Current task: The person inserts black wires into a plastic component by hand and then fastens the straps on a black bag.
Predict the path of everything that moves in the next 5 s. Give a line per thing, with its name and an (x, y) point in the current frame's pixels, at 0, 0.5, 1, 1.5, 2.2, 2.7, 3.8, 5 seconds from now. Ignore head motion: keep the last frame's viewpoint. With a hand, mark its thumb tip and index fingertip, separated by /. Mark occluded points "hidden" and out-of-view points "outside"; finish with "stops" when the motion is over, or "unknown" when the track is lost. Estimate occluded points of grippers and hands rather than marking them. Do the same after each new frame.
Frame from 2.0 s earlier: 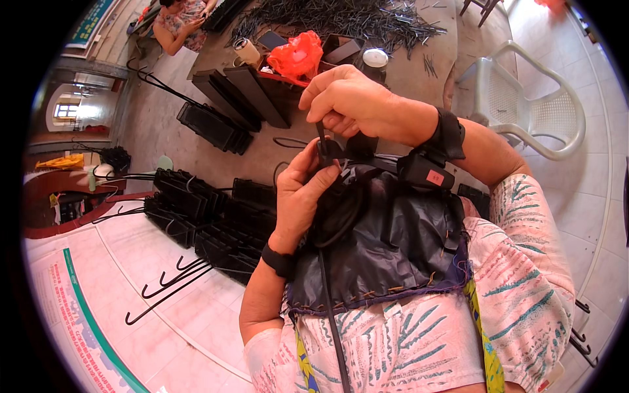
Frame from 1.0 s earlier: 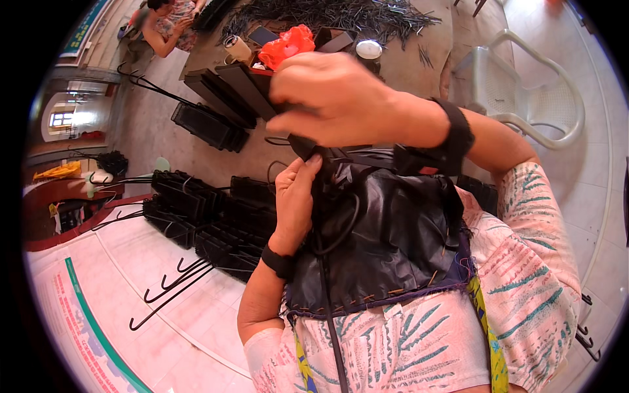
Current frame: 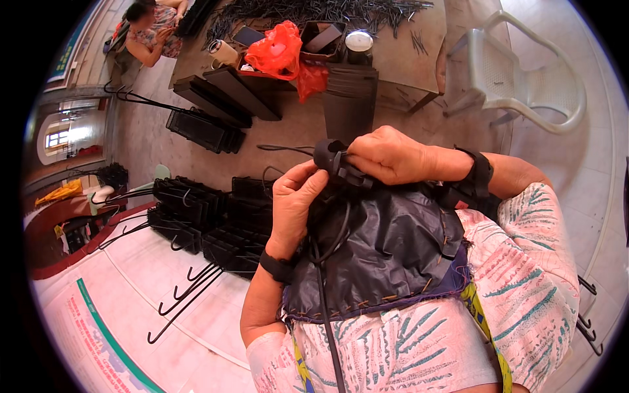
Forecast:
black webbing strap with buckle: (336, 164) (329, 169) (326, 169) (329, 169) (338, 169) (338, 170) (335, 154) (300, 108)
left hand: (322, 175)/(326, 161) (326, 184)/(326, 165) (329, 183)/(328, 173) (322, 182)/(321, 174) (329, 181)/(332, 169) (330, 179)/(333, 168) (360, 172)/(362, 162) (358, 174)/(360, 163)
right hand: (356, 164)/(352, 159) (356, 172)/(356, 169) (360, 167)/(359, 167) (354, 168)/(340, 161) (359, 168)/(359, 174) (365, 170)/(360, 174) (370, 174)/(370, 161) (325, 137)/(341, 131)

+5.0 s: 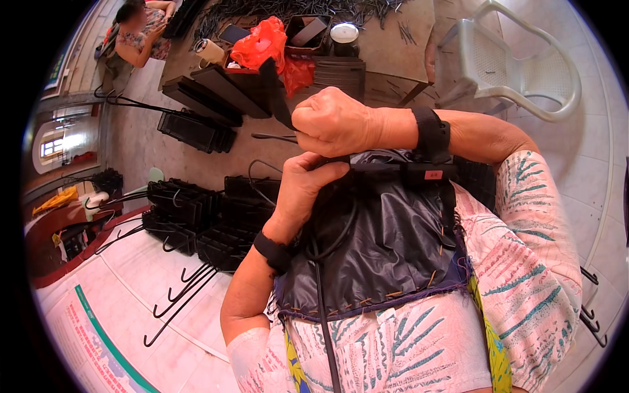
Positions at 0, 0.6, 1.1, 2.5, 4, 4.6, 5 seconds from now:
black webbing strap with buckle: (281, 103) (282, 80) (314, 152) (328, 160) (318, 172) (324, 164) (345, 154)
left hand: (343, 168)/(345, 156) (344, 166)/(348, 158) (328, 165)/(334, 157) (317, 165)/(320, 141) (278, 200)/(273, 184) (331, 201)/(310, 172) (283, 189)/(292, 184)
right hand: (307, 132)/(323, 125) (298, 119)/(308, 114) (317, 144)/(323, 129) (346, 165)/(328, 146) (339, 161)/(332, 156) (333, 147)/(336, 151) (335, 151)/(341, 148)

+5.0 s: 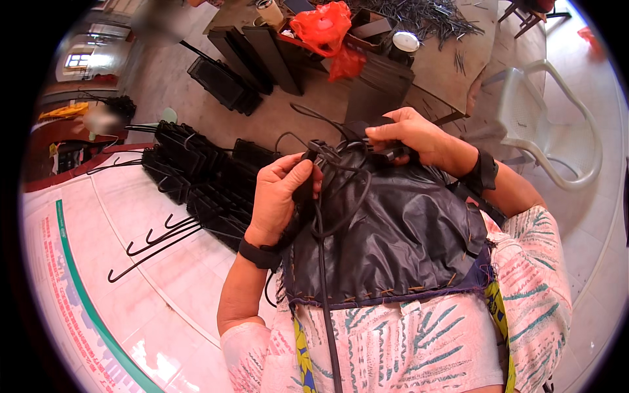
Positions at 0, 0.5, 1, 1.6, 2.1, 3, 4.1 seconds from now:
black webbing strap with buckle: (378, 149) (336, 159) (338, 165) (338, 170) (336, 168) (344, 168) (342, 169)
left hand: (310, 161)/(318, 160) (298, 159)/(315, 161) (345, 184)/(330, 158) (322, 198)/(315, 171) (282, 174)/(284, 172) (335, 186)/(331, 171) (329, 184)/(329, 169)
right hand: (369, 143)/(374, 143) (354, 172)/(341, 162) (353, 179)/(335, 146) (354, 185)/(339, 157) (358, 180)/(344, 153) (361, 181)/(346, 154) (353, 173)/(365, 165)

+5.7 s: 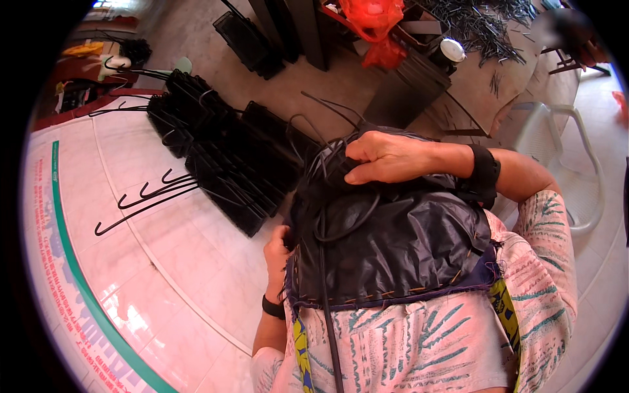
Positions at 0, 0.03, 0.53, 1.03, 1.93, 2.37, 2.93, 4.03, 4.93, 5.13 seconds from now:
black webbing strap with buckle: (336, 169) (335, 168) (333, 166) (361, 143) (371, 156) (362, 164) (355, 172) (348, 181) stops
left hand: (300, 236)/(292, 229) (300, 237)/(294, 231) (304, 269)/(310, 259) (279, 235)/(286, 250) (340, 177)/(344, 172) (332, 172)/(343, 165) (336, 170)/(349, 162) (341, 185)/(346, 164) (353, 190)/(353, 166) (354, 191)/(349, 181)
right hand: (351, 179)/(373, 167) (349, 179)/(371, 167) (350, 179)/(370, 167) (382, 142)/(405, 143) (395, 163)/(408, 155) (382, 176)/(395, 162) (385, 178)/(382, 166) (375, 188)/(382, 180) (369, 189)/(378, 187) (370, 186)/(380, 182)

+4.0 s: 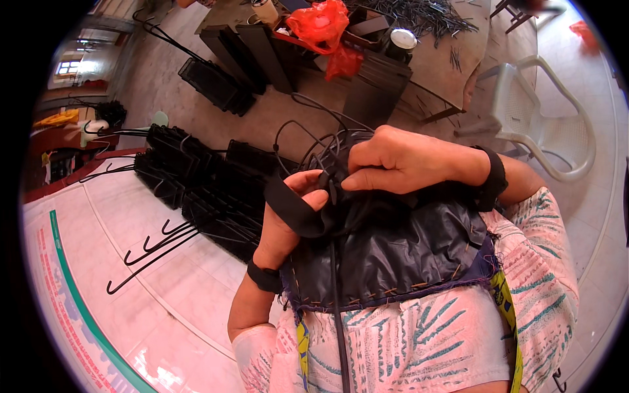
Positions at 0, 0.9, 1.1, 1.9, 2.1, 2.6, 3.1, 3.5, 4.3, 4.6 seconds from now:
black webbing strap with buckle: (330, 189) (329, 190) (329, 190) (327, 191) (328, 192) (331, 196) (330, 204) (332, 201) (322, 191) (319, 200)
left hand: (325, 194)/(326, 174) (338, 196)/(333, 174) (338, 197)/(332, 189) (339, 195)/(335, 177) (340, 199)/(334, 177) (340, 205)/(331, 189) (334, 209)/(337, 191) (333, 211)/(332, 194) (297, 179)/(316, 175) (312, 180)/(327, 174)
right hand: (355, 188)/(362, 178) (352, 191)/(360, 187) (351, 187)/(360, 181) (352, 187)/(358, 178) (349, 189)/(359, 180) (350, 186)/(363, 179) (355, 201)/(358, 190) (351, 195)/(365, 187) (347, 194)/(330, 175) (357, 206)/(340, 196)

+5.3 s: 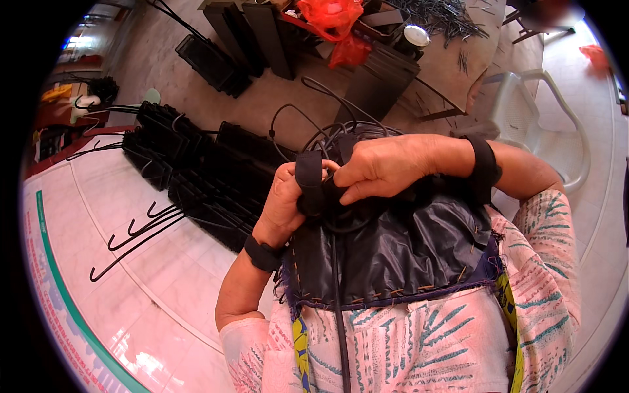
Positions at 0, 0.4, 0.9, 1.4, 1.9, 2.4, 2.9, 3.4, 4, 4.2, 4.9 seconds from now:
black webbing strap with buckle: (324, 193) (331, 188) (338, 185) (339, 194) (328, 196) (344, 208) (344, 205) (337, 178) (340, 153) (339, 157) (346, 168)
left hand: (318, 170)/(333, 167) (326, 176)/(340, 164) (331, 179)/(343, 162) (334, 183)/(339, 174) (328, 164)/(343, 167) (351, 190)/(358, 187) (342, 182)/(350, 182) (324, 178)/(345, 161) (308, 178)/(324, 156) (347, 177)/(341, 141) (359, 185)/(348, 155)
right hand: (357, 215)/(366, 193) (358, 201)/(365, 182) (370, 193)/(379, 176) (367, 200)/(357, 199) (357, 213)/(360, 199) (368, 210)/(382, 201) (372, 206)/(369, 195) (356, 198)/(363, 191) (356, 182)/(368, 169) (356, 186)/(367, 173) (377, 199)/(374, 183)

